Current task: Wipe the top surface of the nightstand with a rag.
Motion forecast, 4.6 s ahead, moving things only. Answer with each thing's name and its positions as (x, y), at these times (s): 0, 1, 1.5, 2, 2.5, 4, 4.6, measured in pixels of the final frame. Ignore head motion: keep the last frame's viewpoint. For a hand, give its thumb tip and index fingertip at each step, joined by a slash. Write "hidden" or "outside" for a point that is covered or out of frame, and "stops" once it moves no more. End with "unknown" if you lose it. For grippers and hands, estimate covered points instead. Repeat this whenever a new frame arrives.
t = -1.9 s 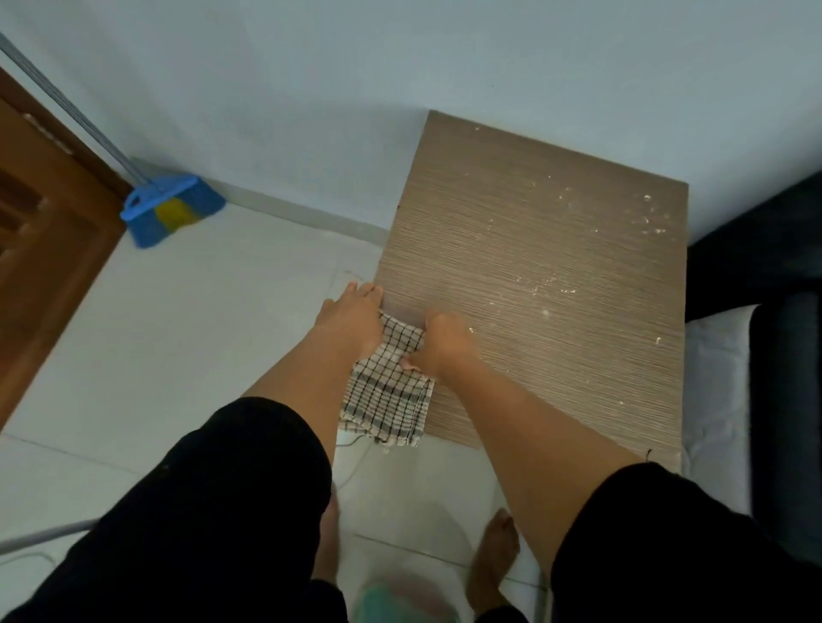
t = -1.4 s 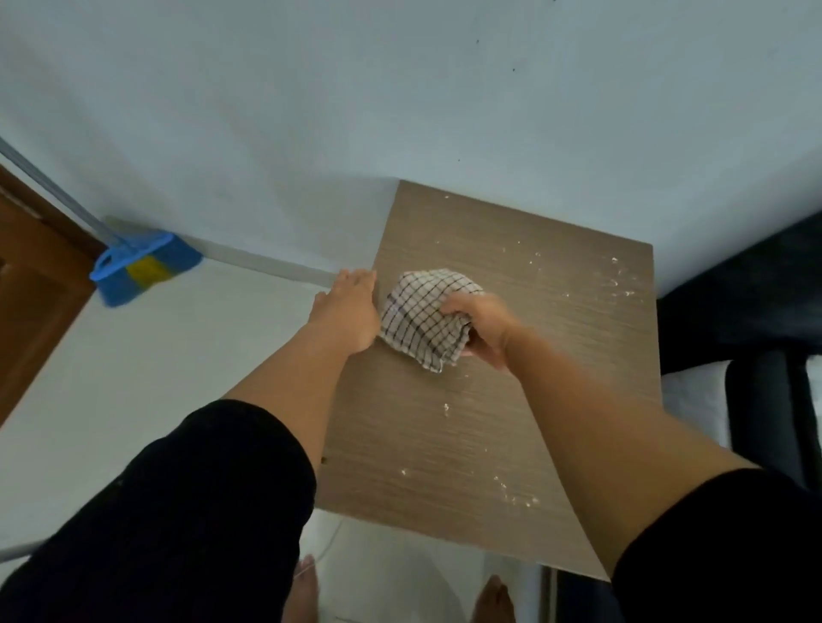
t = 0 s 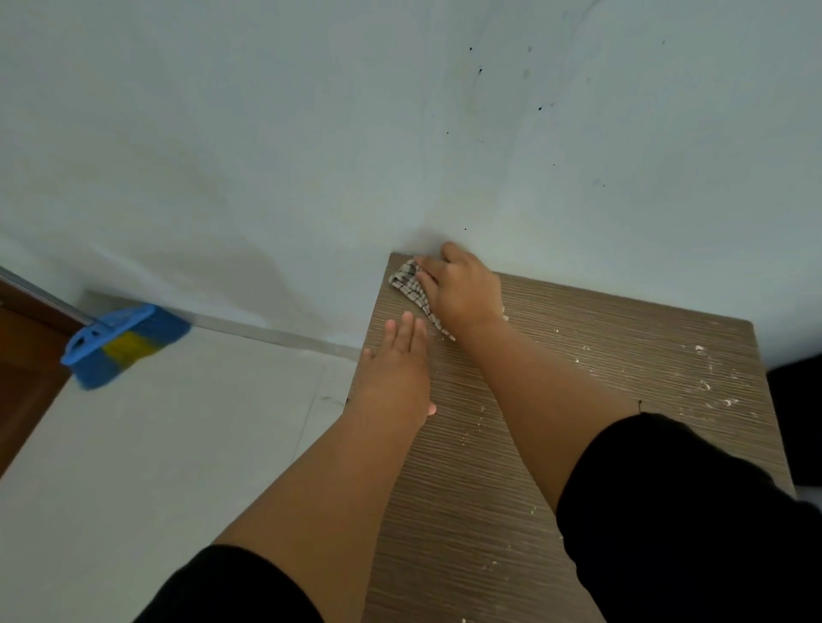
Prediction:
checkered rag: (421, 290) (719, 348) (751, 364) (491, 339) (377, 356) (776, 435) (407, 431)
left hand: (426, 403)/(414, 313) (660, 453)/(626, 362) (655, 451)/(629, 363) (450, 448)/(380, 359) (430, 461)/(368, 366) (643, 495)/(628, 415) (384, 524)/(341, 452)
right hand: (417, 268)/(418, 256) (726, 318)/(721, 317) (778, 331)/(772, 333) (517, 290)/(496, 276) (376, 325)/(395, 306) (810, 397)/(809, 400) (408, 376)/(425, 338)

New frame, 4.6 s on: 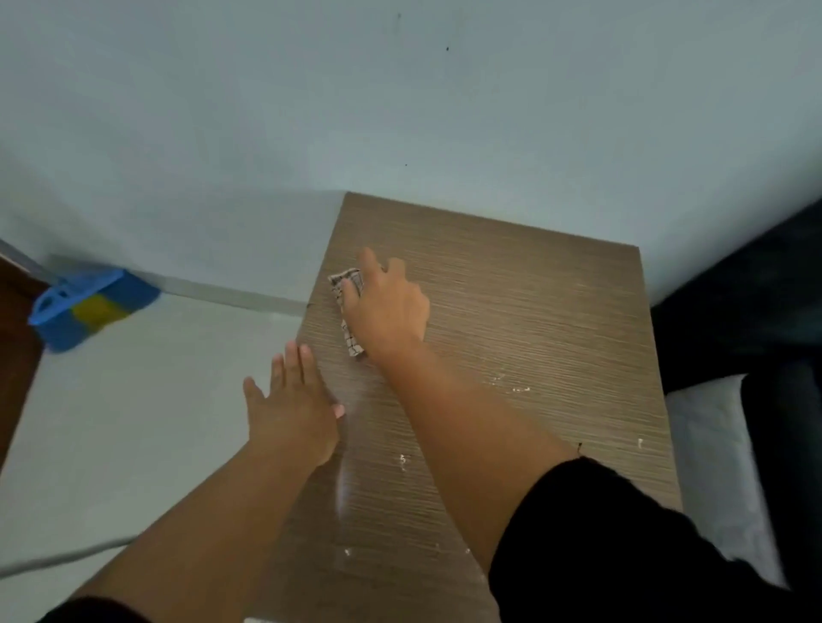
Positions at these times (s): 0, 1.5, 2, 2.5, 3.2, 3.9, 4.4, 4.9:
checkered rag: (348, 310) (496, 344) (620, 370) (554, 339) (291, 376) (448, 397) (617, 439) (549, 420)
left hand: (334, 394)/(297, 340) (487, 420)/(461, 352) (542, 459)/(554, 393) (445, 415)/(417, 355) (311, 453)/(257, 393) (374, 460)/(364, 390) (505, 512)/(487, 444) (422, 509)/(386, 445)
right hand: (350, 272)/(365, 247) (510, 318)/(511, 316) (644, 350)/(647, 347) (580, 306)/(585, 311) (287, 342)/(311, 334) (455, 368)/(466, 363) (642, 418)/(646, 412) (582, 390)/(586, 387)

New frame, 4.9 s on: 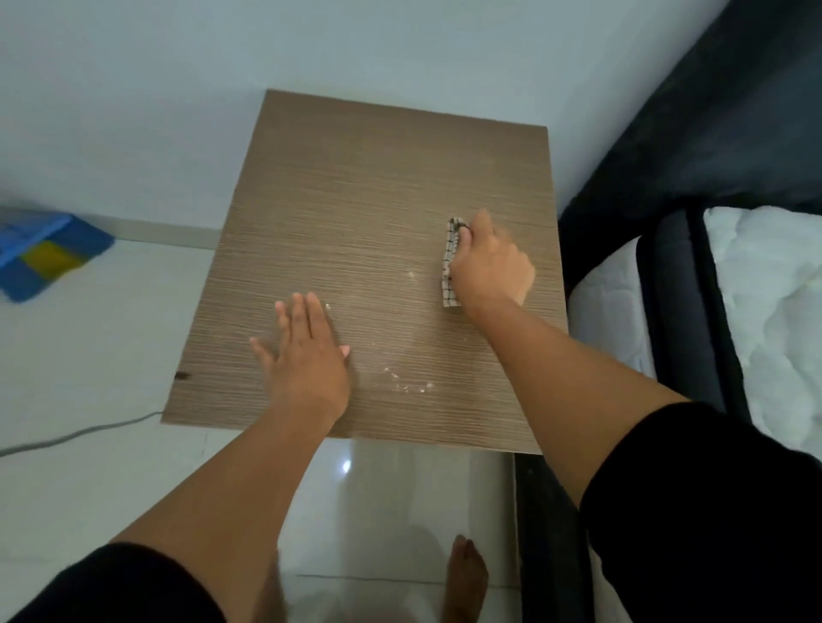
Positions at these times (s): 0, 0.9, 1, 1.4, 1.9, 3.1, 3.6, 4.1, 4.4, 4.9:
checkered rag: (453, 262) (220, 313) (236, 312) (374, 308) (535, 336) (197, 363) (360, 365) (542, 390) (476, 388) (185, 382)
left hand: (344, 337)/(308, 288) (228, 391)/(162, 348) (228, 389)/(166, 346) (339, 373)/(301, 316) (415, 371)/(396, 319) (215, 404)/(160, 361) (301, 422)/(219, 378) (397, 430)/(331, 373) (334, 393)/(280, 363) (133, 367)/(207, 390)
right hand: (475, 227)/(483, 231) (208, 281)/(231, 277) (223, 280)/(245, 276) (376, 276)/(390, 276) (549, 308)/(556, 306) (180, 326)/(201, 314) (358, 335)/(373, 330) (560, 365)/(572, 367) (482, 349)/(494, 343) (192, 387)/(198, 358)

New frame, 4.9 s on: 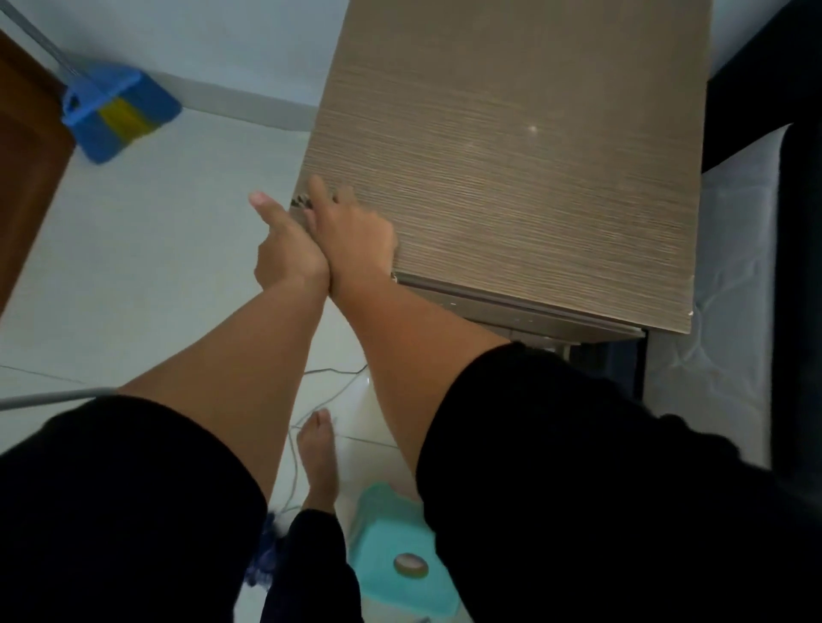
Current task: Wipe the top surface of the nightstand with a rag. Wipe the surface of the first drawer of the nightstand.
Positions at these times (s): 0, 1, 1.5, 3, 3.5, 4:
checkered rag: (306, 208) (674, 324) (701, 295) (690, 322) (583, 319) (444, 274)
left hand: (268, 175)/(322, 223) (524, 284)/(478, 220) (636, 260)/(623, 199) (597, 247)/(581, 215) (404, 251)/(343, 209) (256, 234)/(284, 224)
right hand: (314, 212)/(317, 186) (720, 299)/(717, 305) (733, 233)/(691, 251) (704, 279)/(691, 299) (614, 313)/(613, 310) (439, 278)/(456, 261)

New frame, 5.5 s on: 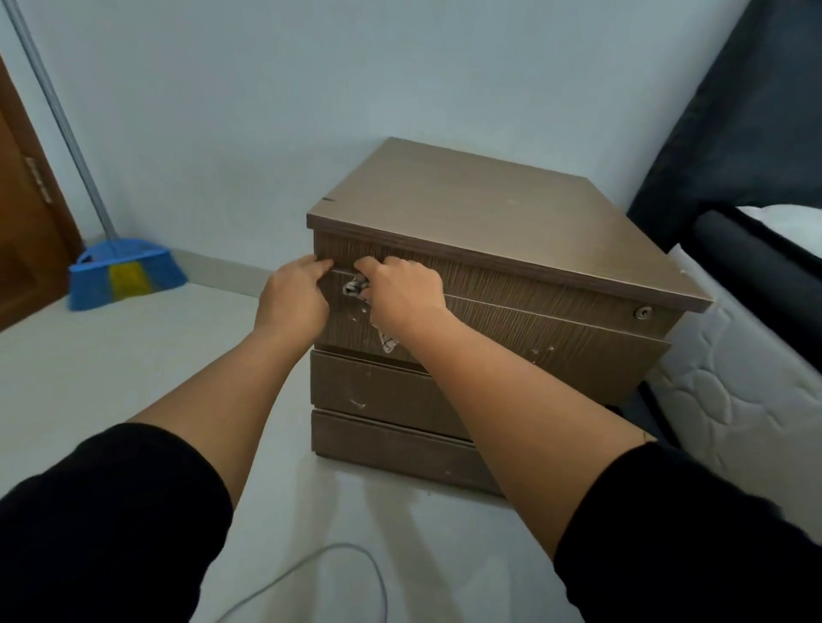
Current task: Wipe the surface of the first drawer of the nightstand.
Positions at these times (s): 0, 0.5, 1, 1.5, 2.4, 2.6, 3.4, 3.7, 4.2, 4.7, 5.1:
checkered rag: (367, 298) (386, 309) (383, 324) (341, 309) (469, 351) (528, 366) (692, 409) (614, 418) (577, 381) (501, 332) (389, 236)
brown wooden nightstand drawer: (482, 340) (478, 340) (484, 359) (481, 365) (475, 365) (471, 364) (469, 363) (471, 366) (470, 341) (475, 336) (475, 336)
left hand: (314, 282)/(327, 254) (312, 287)/(326, 254) (304, 303)/(317, 262) (285, 292)/(292, 276) (358, 308)/(377, 286) (389, 315)/(408, 292) (471, 321)/(464, 315) (424, 318)/(396, 301) (421, 326)/(420, 305) (363, 304)/(360, 280) (279, 301)/(309, 306)
right hand: (370, 282)/(364, 257) (370, 281)/(364, 259) (367, 296)/(358, 275) (319, 278)/(321, 255) (466, 320)/(457, 314) (525, 334)/(515, 323) (715, 385)/(712, 376) (653, 389)/(648, 385) (601, 350)/(601, 343) (501, 326)/(514, 289) (338, 268)/(337, 271)

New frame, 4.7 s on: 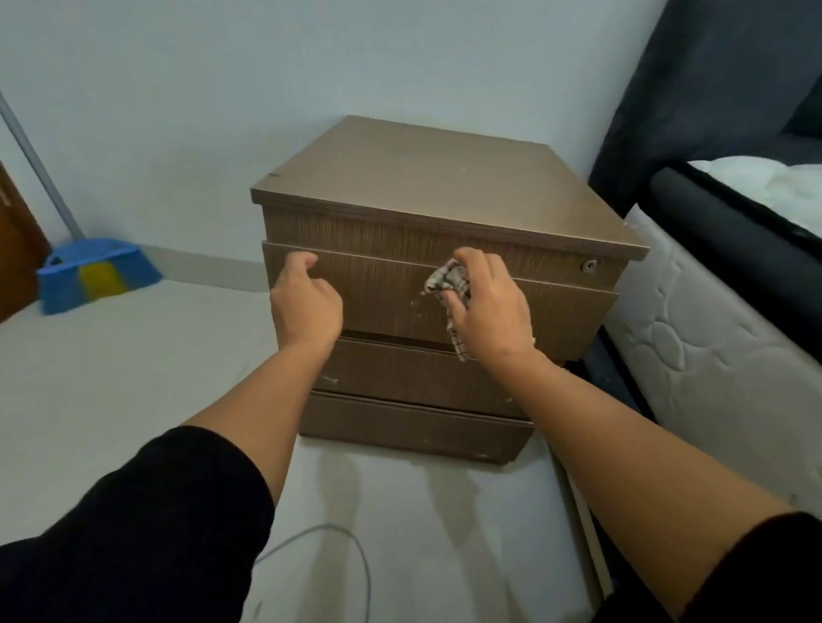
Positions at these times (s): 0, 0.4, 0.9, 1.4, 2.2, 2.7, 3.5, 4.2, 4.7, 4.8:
checkered rag: (448, 293) (331, 205) (317, 234) (383, 245) (567, 276) (632, 297) (348, 230) (319, 251) (388, 269) (405, 271)
left hand: (313, 276)/(310, 253) (231, 279)/(266, 284) (224, 286)/(268, 288) (270, 267)/(280, 255) (435, 292)/(401, 260) (442, 296)/(412, 267) (232, 280)/(268, 300) (232, 293)/(274, 298) (270, 287)/(292, 300) (283, 284)/(302, 297)
right hand: (448, 286)/(458, 250) (283, 240)/(285, 244) (282, 271)/(290, 276) (354, 278)/(348, 281) (533, 312)/(523, 308) (590, 330)/(589, 328) (305, 258)/(306, 261) (297, 289)/(308, 299) (359, 304)/(372, 315) (376, 307)/(386, 318)

